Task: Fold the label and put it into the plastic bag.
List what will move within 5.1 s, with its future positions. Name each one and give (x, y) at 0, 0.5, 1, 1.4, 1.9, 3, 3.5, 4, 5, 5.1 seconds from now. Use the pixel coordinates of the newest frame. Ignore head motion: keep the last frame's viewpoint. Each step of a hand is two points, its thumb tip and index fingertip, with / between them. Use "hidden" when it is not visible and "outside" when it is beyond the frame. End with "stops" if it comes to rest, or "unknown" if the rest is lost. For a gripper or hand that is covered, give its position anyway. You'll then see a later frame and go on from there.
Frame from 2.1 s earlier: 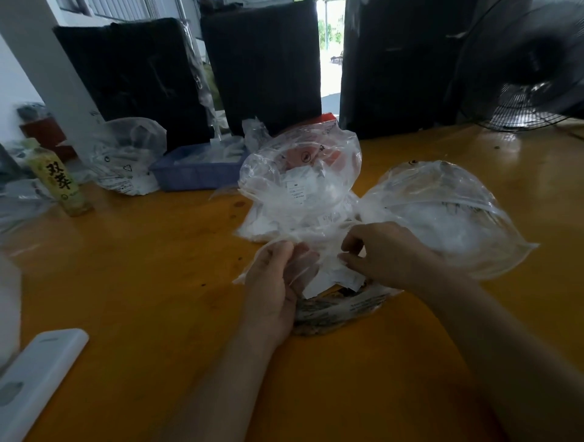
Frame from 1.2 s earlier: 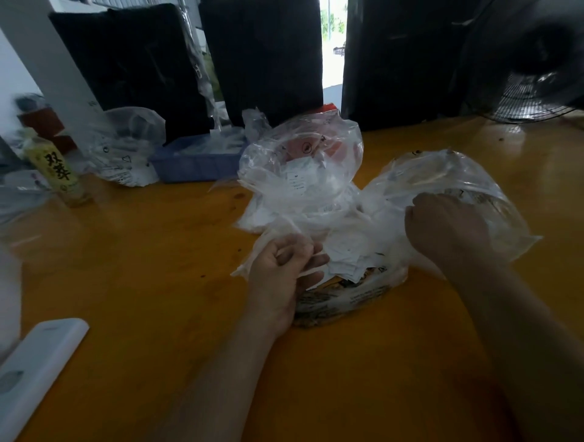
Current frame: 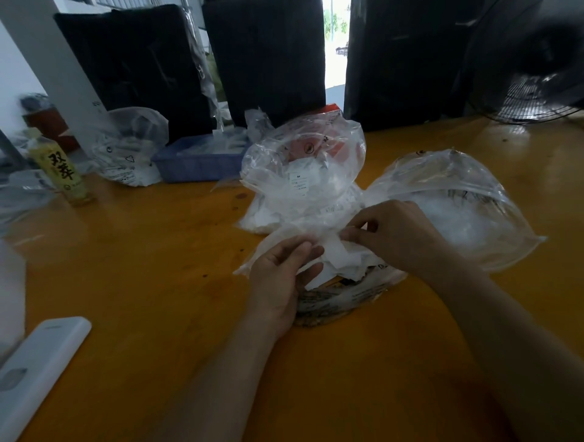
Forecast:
white printed label: hidden hidden (343, 235) (360, 214) (343, 207) (318, 260) (312, 159) hidden hidden hidden
small clear plastic bag: (310, 248) (310, 245) (311, 242) (313, 242) (320, 243) (318, 262) (312, 159) hidden hidden hidden
left hand: (309, 245)/(312, 239) (302, 239)/(310, 237) (301, 242)/(307, 232) (304, 238)/(311, 234) (319, 246)/(322, 235) (314, 238)/(321, 235) (281, 228)/(313, 233) (283, 231)/(316, 239) (290, 232)/(320, 240) (297, 227)/(320, 235)
right hand: (338, 229)/(346, 235) (334, 246)/(349, 256) (343, 235)/(347, 242) (355, 219)/(364, 231) (346, 208)/(347, 214) (325, 234)/(324, 237) (326, 149)/(321, 146) (385, 199)/(399, 221) (391, 186)/(403, 214) (356, 191)/(366, 222)

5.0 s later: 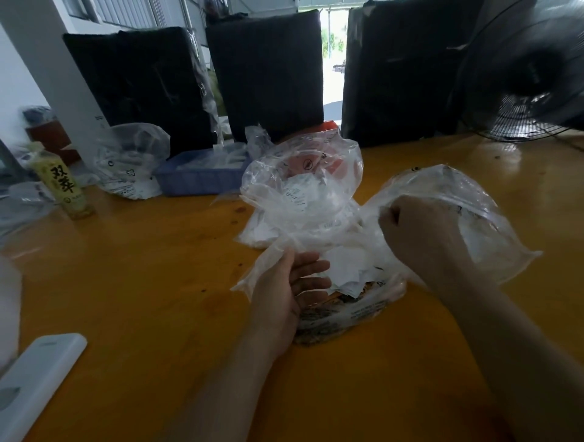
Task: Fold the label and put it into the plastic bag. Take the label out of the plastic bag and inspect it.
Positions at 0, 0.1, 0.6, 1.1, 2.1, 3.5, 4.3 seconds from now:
small clear plastic bag: hidden (347, 216) (317, 246) (315, 254) (315, 265) (313, 258) (315, 263)
left hand: (289, 248)/(318, 256) (296, 243)/(318, 250) (284, 232)/(317, 244) (307, 251)/(316, 257) (315, 262)/(313, 255) (313, 261)/(313, 251) (311, 255)/(311, 256)
right hand: (388, 204)/(400, 231) (354, 209)/(363, 239) (329, 228)/(339, 262) (322, 241)/(329, 261) (342, 245)/(362, 268) (333, 235)/(333, 233) (333, 239)/(325, 237)

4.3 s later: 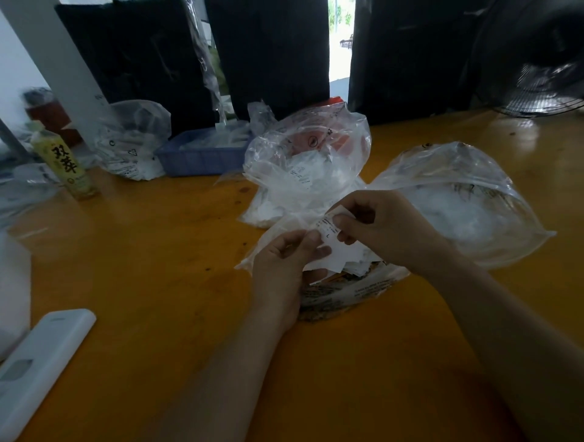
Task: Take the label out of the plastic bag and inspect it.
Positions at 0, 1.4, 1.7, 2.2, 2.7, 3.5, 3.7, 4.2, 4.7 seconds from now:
white printed label: (331, 225) (335, 234) (335, 235) (334, 234) (333, 235) (335, 232) (334, 228) (327, 241) (323, 246)
right hand: (338, 216)/(331, 214) (336, 229)/(337, 217) (339, 230)/(343, 223) (336, 228)/(342, 221) (337, 230)/(344, 226) (339, 228)/(345, 220) (339, 213)/(343, 210) (335, 225)/(334, 221) (327, 242)/(329, 234)

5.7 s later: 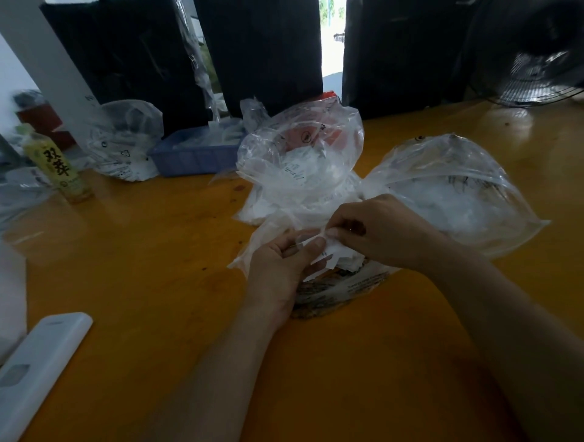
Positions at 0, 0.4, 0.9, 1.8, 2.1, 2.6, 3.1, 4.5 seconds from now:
small clear plastic bag: (317, 242) (319, 239) (320, 229) hidden hidden hidden hidden hidden
white printed label: (317, 242) (318, 240) (320, 229) hidden hidden hidden hidden hidden
small clear plastic bag: hidden hidden hidden hidden hidden hidden (319, 212) (307, 231)
left hand: (321, 240)/(321, 232) (317, 241)/(314, 232) (315, 235)/(312, 233) (296, 224)/(311, 227) (295, 227)/(314, 231) (295, 228)/(313, 233) (307, 212)/(319, 217) (300, 232)/(300, 224)
right hand: (328, 229)/(324, 226) (343, 207)/(339, 211) (333, 217)/(336, 225) (376, 185)/(377, 196) (426, 221)/(420, 219) (428, 217)/(443, 222) (339, 199)/(328, 212) (351, 200)/(356, 221)

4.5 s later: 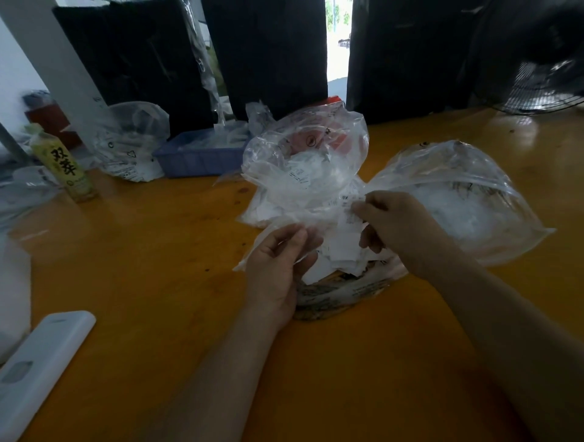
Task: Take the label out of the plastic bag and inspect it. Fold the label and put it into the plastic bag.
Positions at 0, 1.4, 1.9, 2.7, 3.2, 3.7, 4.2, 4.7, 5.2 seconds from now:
small clear plastic bag: (310, 234) (321, 243) (318, 245) hidden hidden hidden hidden hidden hidden
white printed label: (350, 203) (334, 233) (320, 245) hidden hidden hidden hidden hidden hidden
small clear plastic bag: hidden hidden hidden hidden hidden hidden hidden (350, 216) (330, 227)
left hand: (304, 235)/(304, 227) (318, 232)/(325, 228) (311, 231)/(315, 226) (286, 218)/(310, 225) (294, 228)/(317, 236) (296, 230)/(319, 240) (348, 255)/(355, 260) (312, 229)/(334, 232) (315, 226)/(327, 224)
right hand: (355, 204)/(359, 225) (340, 221)/(332, 201) (330, 224)/(328, 224) (315, 148)/(320, 147) (432, 220)/(440, 232) (439, 226)/(441, 229) (419, 196)/(435, 223) (359, 207)/(358, 226) (343, 209)/(331, 239)

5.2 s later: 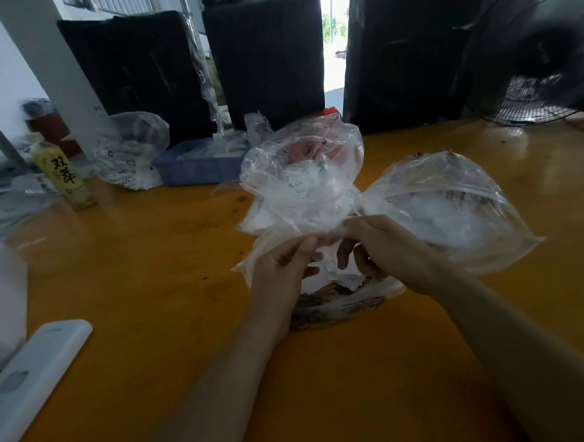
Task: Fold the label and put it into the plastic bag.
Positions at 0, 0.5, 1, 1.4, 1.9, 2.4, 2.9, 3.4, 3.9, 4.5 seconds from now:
small clear plastic bag: (327, 236) (321, 242) (313, 246) (310, 241) (312, 240) (313, 242) (314, 250) (314, 250) (319, 156) hidden
white printed label: hidden hidden hidden (345, 225) (341, 212) (332, 227) (331, 242) (317, 249) (319, 156) hidden
left hand: (312, 235)/(324, 233) (318, 237)/(321, 241) (307, 242)/(308, 239) (304, 244)/(305, 237) (305, 245)/(308, 238) (305, 245)/(310, 239) (310, 244)/(317, 240) (305, 242)/(310, 236) (291, 229)/(309, 233) (294, 237)/(314, 240)
right hand: (339, 219)/(328, 248) (327, 228)/(338, 245) (350, 243)/(356, 254) (364, 214)/(363, 222) (358, 207)/(359, 204) (348, 221)/(350, 219) (346, 230)/(347, 226) (328, 232)/(328, 239) (328, 162)/(327, 165) (429, 232)/(433, 241)

